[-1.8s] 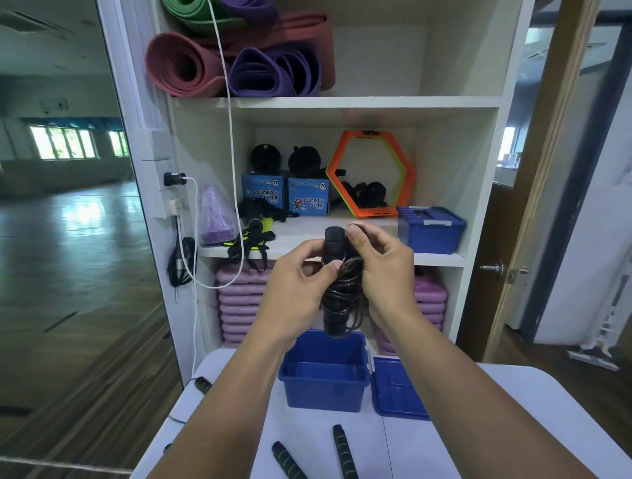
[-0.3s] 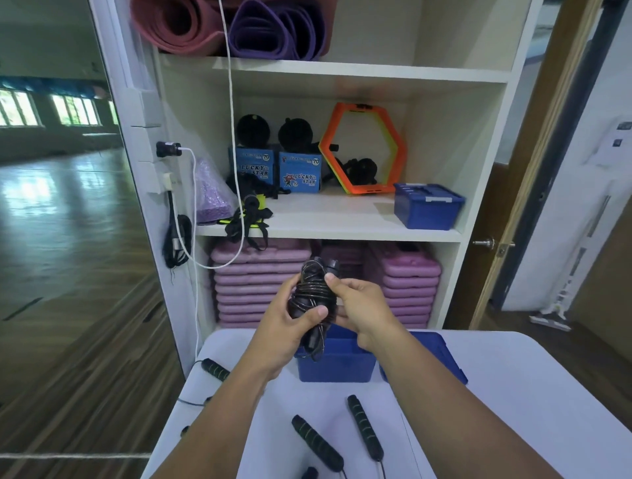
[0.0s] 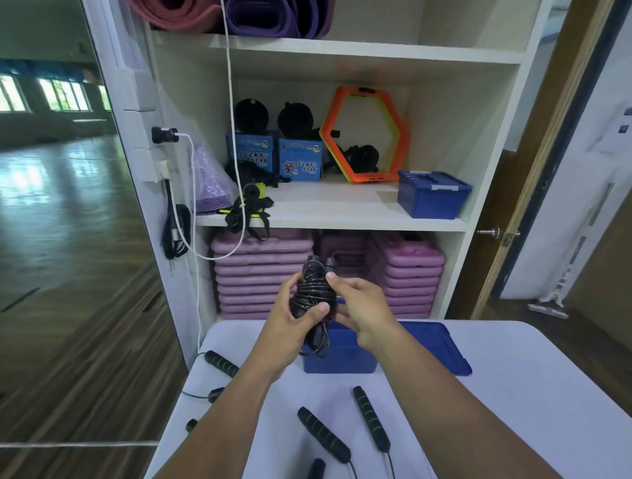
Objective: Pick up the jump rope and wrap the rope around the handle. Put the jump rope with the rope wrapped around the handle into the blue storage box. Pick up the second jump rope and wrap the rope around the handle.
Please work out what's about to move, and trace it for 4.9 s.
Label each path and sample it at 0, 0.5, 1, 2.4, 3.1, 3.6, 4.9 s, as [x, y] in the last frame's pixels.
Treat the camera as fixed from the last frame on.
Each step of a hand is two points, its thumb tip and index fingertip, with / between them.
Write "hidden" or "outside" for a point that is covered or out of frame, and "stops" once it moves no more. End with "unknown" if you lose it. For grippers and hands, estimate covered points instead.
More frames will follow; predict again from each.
black jump rope: [314, 298] [332, 301] [337, 310] [317, 338] [320, 332] stops
jump rope with green-striped black handles: [348, 428] [348, 428] [348, 428] [348, 428] [348, 428] [351, 426] [372, 327]
left hand: [328, 304]/[312, 272] [328, 295]/[330, 300] [323, 305]/[325, 306] [298, 326]/[297, 316] [306, 336]/[298, 326] [322, 420]/[323, 409] [365, 320]/[365, 317]
right hand: [328, 274]/[326, 285] [336, 301]/[337, 288] [339, 307]/[336, 308] [321, 338]/[322, 345] [340, 324]/[337, 330] [368, 425]/[376, 416] [374, 340]/[365, 336]

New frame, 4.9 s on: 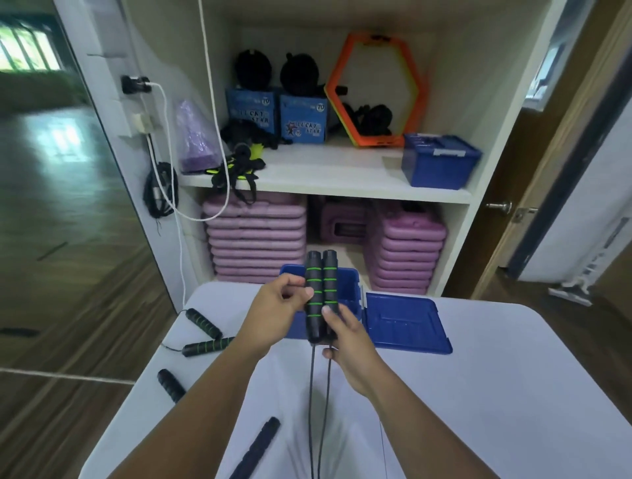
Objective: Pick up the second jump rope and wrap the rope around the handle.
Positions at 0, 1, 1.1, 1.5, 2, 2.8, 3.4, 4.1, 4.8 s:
jump rope with green-striped black handles: [322, 297] [311, 260] [301, 253] [303, 218] [250, 174] [293, 237] [338, 274] [291, 211] [328, 263]
left hand: [310, 289]/[311, 286] [289, 261]/[287, 241] [278, 263]/[276, 244] [297, 259]/[294, 255] [281, 172]/[288, 173] [295, 243]/[277, 240] [322, 309]/[323, 263] [293, 246]/[265, 205] [304, 290]/[308, 235]
right hand: [320, 310]/[314, 305] [344, 276]/[329, 294] [353, 271]/[342, 284] [366, 228]/[355, 244] [337, 258]/[332, 282] [354, 254]/[370, 272] [358, 230]/[364, 240] [332, 286]/[324, 292] [344, 203]/[340, 211]

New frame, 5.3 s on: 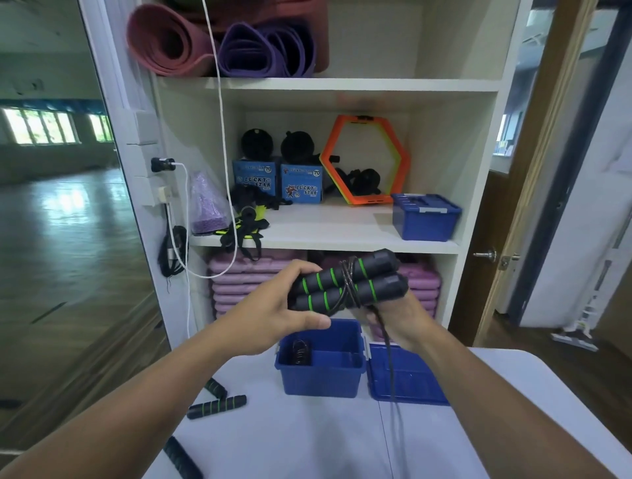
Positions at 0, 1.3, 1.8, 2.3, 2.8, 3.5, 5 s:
jump rope with green-striped black handles: [346, 284] [353, 323] [326, 266] [305, 284] [359, 328] [294, 266] [305, 279]
left hand: [333, 321]/[324, 275] [335, 347]/[330, 304] [317, 294]/[302, 264] [300, 302]/[282, 279] [328, 344]/[329, 311] [287, 285]/[275, 267] [300, 297]/[285, 273]
right hand: [354, 290]/[357, 306] [352, 261]/[352, 269] [347, 313]/[336, 325] [337, 301]/[339, 316] [345, 280]/[353, 284] [330, 340]/[318, 353] [324, 347]/[310, 350]

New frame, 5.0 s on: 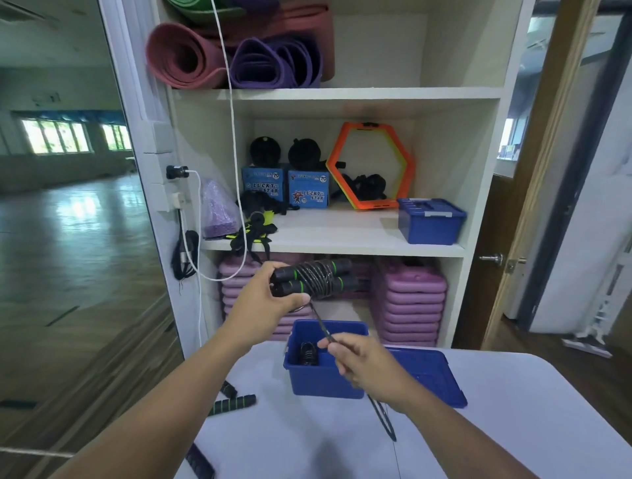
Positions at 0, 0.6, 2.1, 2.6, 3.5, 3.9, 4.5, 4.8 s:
jump rope with green-striped black handles: [314, 278] [308, 322] [316, 328] [313, 346] [316, 339] [299, 331] [323, 333] [314, 320]
left hand: [309, 295]/[295, 272] [301, 336]/[295, 311] [325, 354]/[328, 314] [321, 368]/[324, 334] [334, 360]/[330, 313] [316, 349]/[295, 323] [329, 353]/[323, 311] [324, 340]/[315, 301]
right hand: [332, 344]/[319, 346] [327, 303]/[328, 307] [339, 307]/[358, 310] [334, 317]/[343, 326] [331, 305]/[322, 310] [329, 292]/[333, 296] [322, 281]/[325, 276] [321, 280]/[326, 270]

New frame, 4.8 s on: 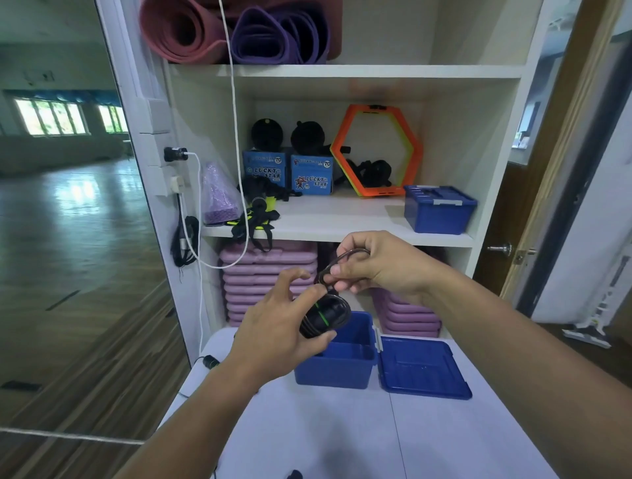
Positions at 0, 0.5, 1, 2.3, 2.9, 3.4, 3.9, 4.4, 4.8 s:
jump rope with green-striped black handles: [324, 315] [317, 306] [306, 290] [305, 291] [301, 278] [297, 274] [292, 266] [295, 269] [295, 263]
left hand: [334, 336]/[324, 294] [334, 318]/[317, 288] [330, 302]/[309, 259] [327, 304]/[311, 283] [323, 288]/[306, 265] [318, 279]/[303, 253] [316, 269]/[299, 235] [320, 270]/[305, 236] [321, 269]/[307, 231]
right hand: [332, 272]/[337, 262] [352, 284]/[362, 288] [361, 295]/[354, 318] [327, 278]/[326, 282] [326, 266]/[311, 254] [319, 263]/[305, 263] [333, 252]/[315, 235] [331, 255]/[309, 243] [329, 255]/[315, 241]

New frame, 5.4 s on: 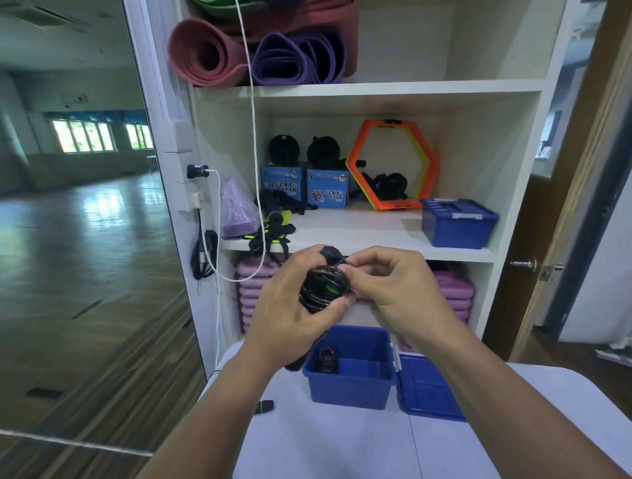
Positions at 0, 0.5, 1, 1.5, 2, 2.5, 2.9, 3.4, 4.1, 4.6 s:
jump rope with green-striped black handles: [323, 287] [320, 285] [325, 281] [324, 288] [330, 299] [318, 284] [321, 294] [317, 308] [314, 345] [340, 342]
left hand: [351, 294]/[334, 253] [349, 289]/[328, 256] [353, 288]/[332, 246] [350, 285]/[330, 263] [353, 295]/[334, 279] [347, 279]/[319, 250] [350, 280]/[324, 253] [346, 283]/[311, 244] [307, 329]/[311, 322] [315, 336]/[316, 329]
right hand: [335, 270]/[339, 272] [337, 263]/[342, 252] [349, 262]/[343, 258] [363, 273]/[331, 267] [367, 293]/[337, 273] [362, 290]/[346, 264] [360, 286]/[349, 262] [352, 293]/[339, 286] [311, 347]/[320, 336] [340, 340]/[342, 344]

